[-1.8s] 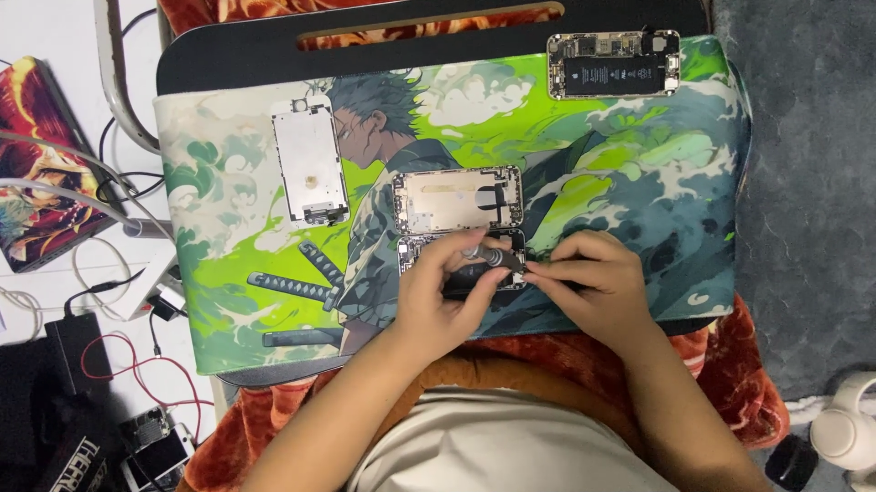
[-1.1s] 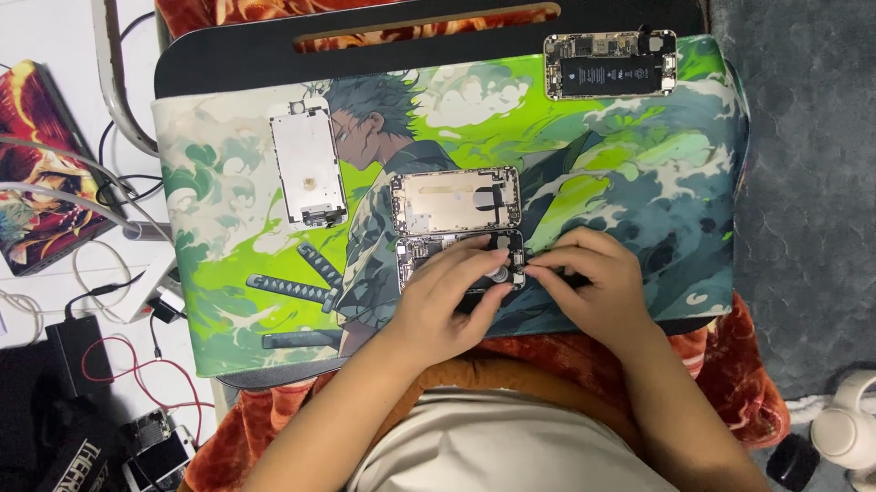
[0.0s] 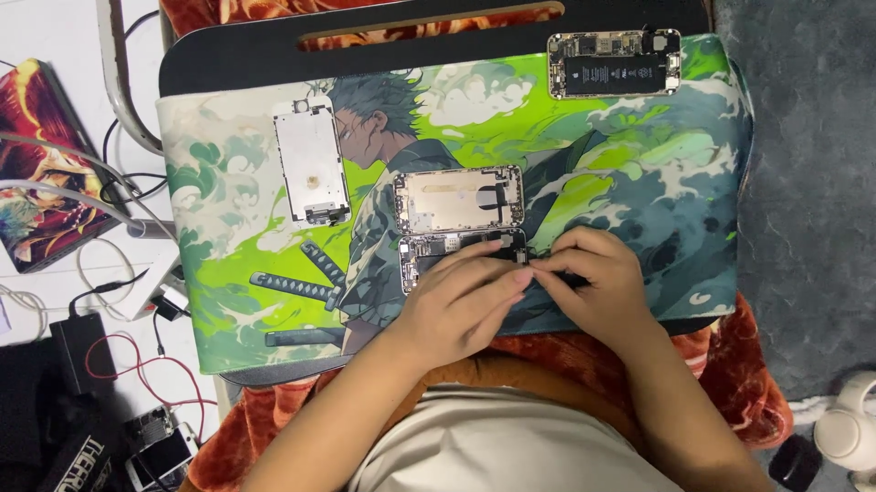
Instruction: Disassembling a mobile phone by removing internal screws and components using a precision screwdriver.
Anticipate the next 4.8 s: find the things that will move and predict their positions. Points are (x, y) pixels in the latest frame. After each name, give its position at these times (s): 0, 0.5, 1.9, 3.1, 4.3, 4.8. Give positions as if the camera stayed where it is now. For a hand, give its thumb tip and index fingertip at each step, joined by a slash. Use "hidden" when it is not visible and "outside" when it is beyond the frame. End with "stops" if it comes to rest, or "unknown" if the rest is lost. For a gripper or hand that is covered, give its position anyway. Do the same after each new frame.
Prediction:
gray precision screwdriver: hidden hidden hidden (530, 300) (503, 256) (503, 256)
left hand: (518, 290)/(535, 273) (507, 305)/(544, 299) (516, 283)/(533, 256) (513, 332)/(569, 326) (506, 266)/(487, 225) (509, 266)/(506, 231)
right hand: (532, 260)/(533, 265) (538, 269)/(539, 267) (530, 259)/(534, 266) (530, 260)/(528, 264) (532, 265)/(532, 264) (552, 246)/(544, 255)

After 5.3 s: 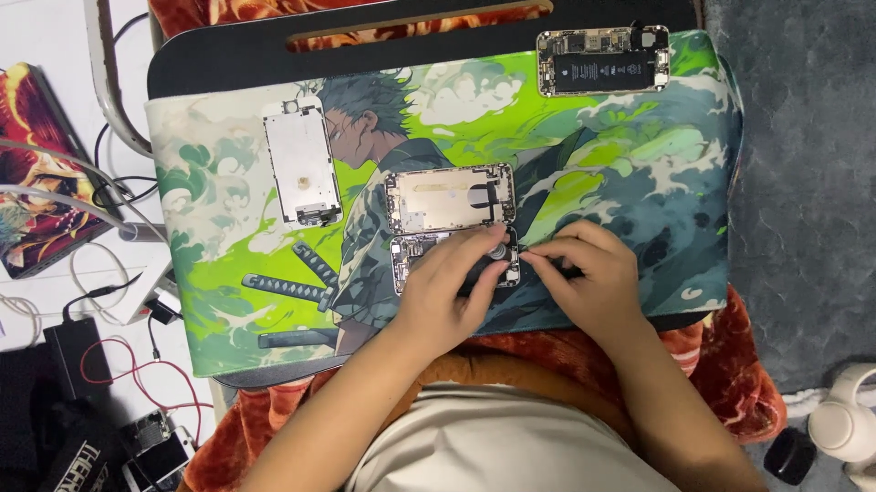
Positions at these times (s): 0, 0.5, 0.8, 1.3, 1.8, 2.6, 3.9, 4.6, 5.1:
gray precision screwdriver: (498, 251) (519, 275) (518, 271) (495, 253) (497, 258) (503, 263) (499, 243) (506, 249) (511, 251)
left hand: (505, 264)/(504, 230) (503, 306)/(551, 286) (499, 298)/(543, 279) (491, 266)/(497, 230) (495, 267)/(487, 241) (496, 272)/(492, 253) (505, 251)/(508, 221) (508, 256)/(510, 230) (506, 278)/(554, 257)

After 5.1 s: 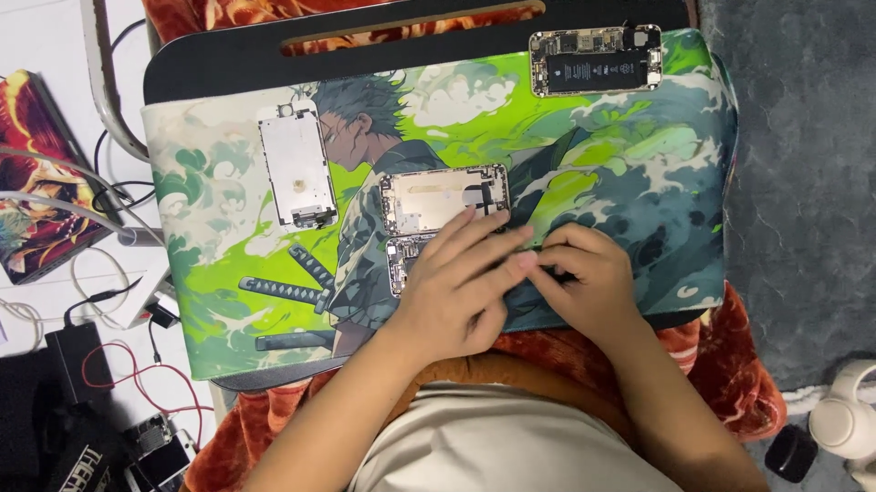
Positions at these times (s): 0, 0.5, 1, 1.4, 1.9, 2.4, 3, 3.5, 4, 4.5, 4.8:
gray precision screwdriver: (504, 251) (510, 253) (492, 240) (496, 242) (511, 252) (483, 236) (498, 246) (511, 254) (493, 244) (500, 246) (500, 246)
left hand: (499, 278)/(546, 257) (489, 281)/(533, 259) (493, 253)/(493, 219) (499, 252)/(501, 220) (483, 275)/(530, 257) (486, 248)/(472, 212) (500, 265)/(530, 241) (481, 282)/(534, 260) (496, 257)/(494, 221) (501, 255)/(510, 226) (501, 255)/(508, 227)

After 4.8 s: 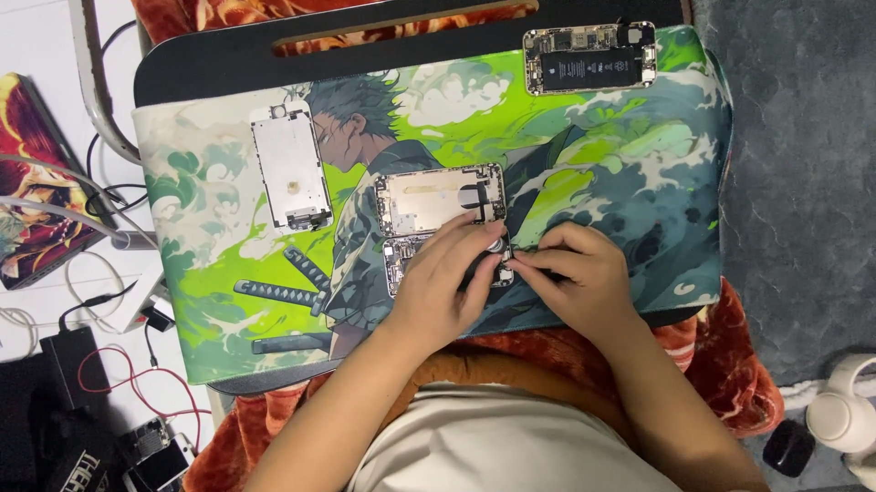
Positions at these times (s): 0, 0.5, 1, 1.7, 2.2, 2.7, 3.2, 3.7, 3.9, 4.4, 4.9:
gray precision screwdriver: (495, 246) (506, 256) (506, 253) (496, 255) (488, 243) (498, 256) (509, 270) (491, 248) (484, 240) (496, 241) (495, 244)
left hand: (497, 255)/(503, 227) (482, 283)/(528, 261) (502, 272)/(537, 255) (498, 264)/(495, 233) (487, 253)/(485, 222) (502, 260)/(514, 232) (491, 295)/(548, 279) (513, 262)/(540, 240) (493, 251)/(482, 220) (501, 250)/(503, 219) (499, 251)/(502, 223)

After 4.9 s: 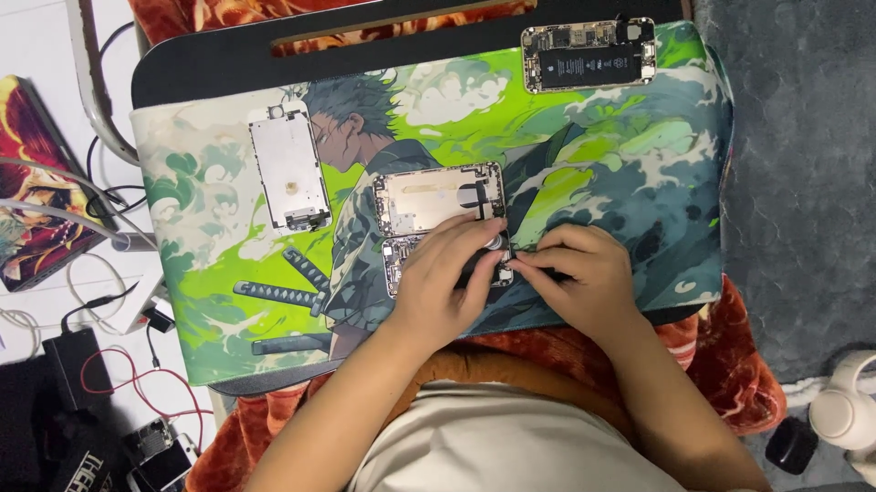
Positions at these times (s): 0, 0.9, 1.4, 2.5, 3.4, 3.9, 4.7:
gray precision screwdriver: (494, 243) (495, 256) hidden (477, 239) hidden hidden (483, 251)
left hand: (498, 250)/(500, 222) (500, 265)/(500, 236) (505, 302)/(554, 291) (480, 252)/(461, 209) (503, 288)/(540, 266) (506, 272)/(529, 251) (485, 260)/(477, 227)

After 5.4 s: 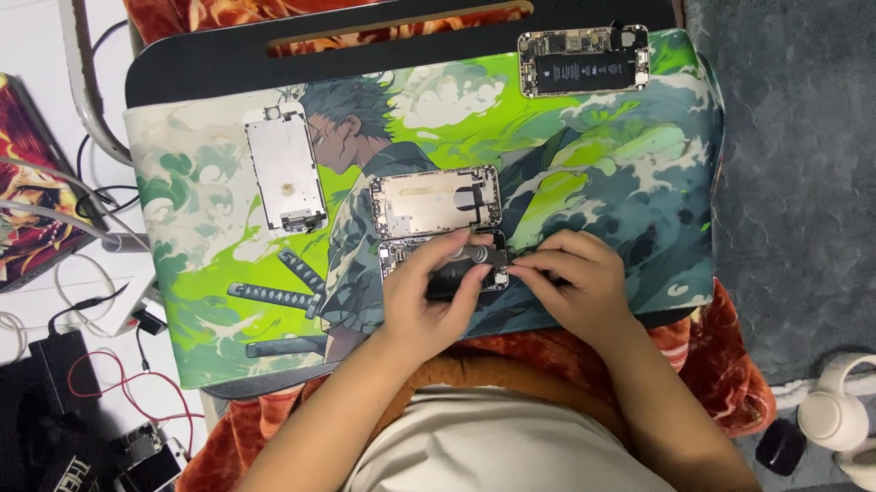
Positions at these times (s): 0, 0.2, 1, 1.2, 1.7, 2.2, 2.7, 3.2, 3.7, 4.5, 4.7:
gray precision screwdriver: (483, 256) (474, 251) (498, 275) (497, 276) (445, 256) (313, 226) (330, 223) (324, 220) (407, 193) (417, 198) (418, 198)
left hand: (484, 265)/(468, 233) (476, 260)/(457, 227) (495, 281)/(503, 273) (491, 282)/(497, 272) (455, 262)/(422, 247) (314, 231)/(249, 219) (327, 234)/(268, 219) (326, 231)/(263, 210) (417, 204)/(398, 170) (418, 206)/(401, 172) (421, 206)/(405, 173)
right hand: (515, 258)/(514, 259) (516, 258)/(516, 259) (515, 264)/(510, 266) (514, 267)/(509, 268) (532, 258)/(527, 255) (447, 212)/(448, 215) (428, 206)/(430, 202) (449, 186)/(451, 190) (498, 143)/(502, 195) (483, 163)/(475, 179) (480, 165)/(475, 179)

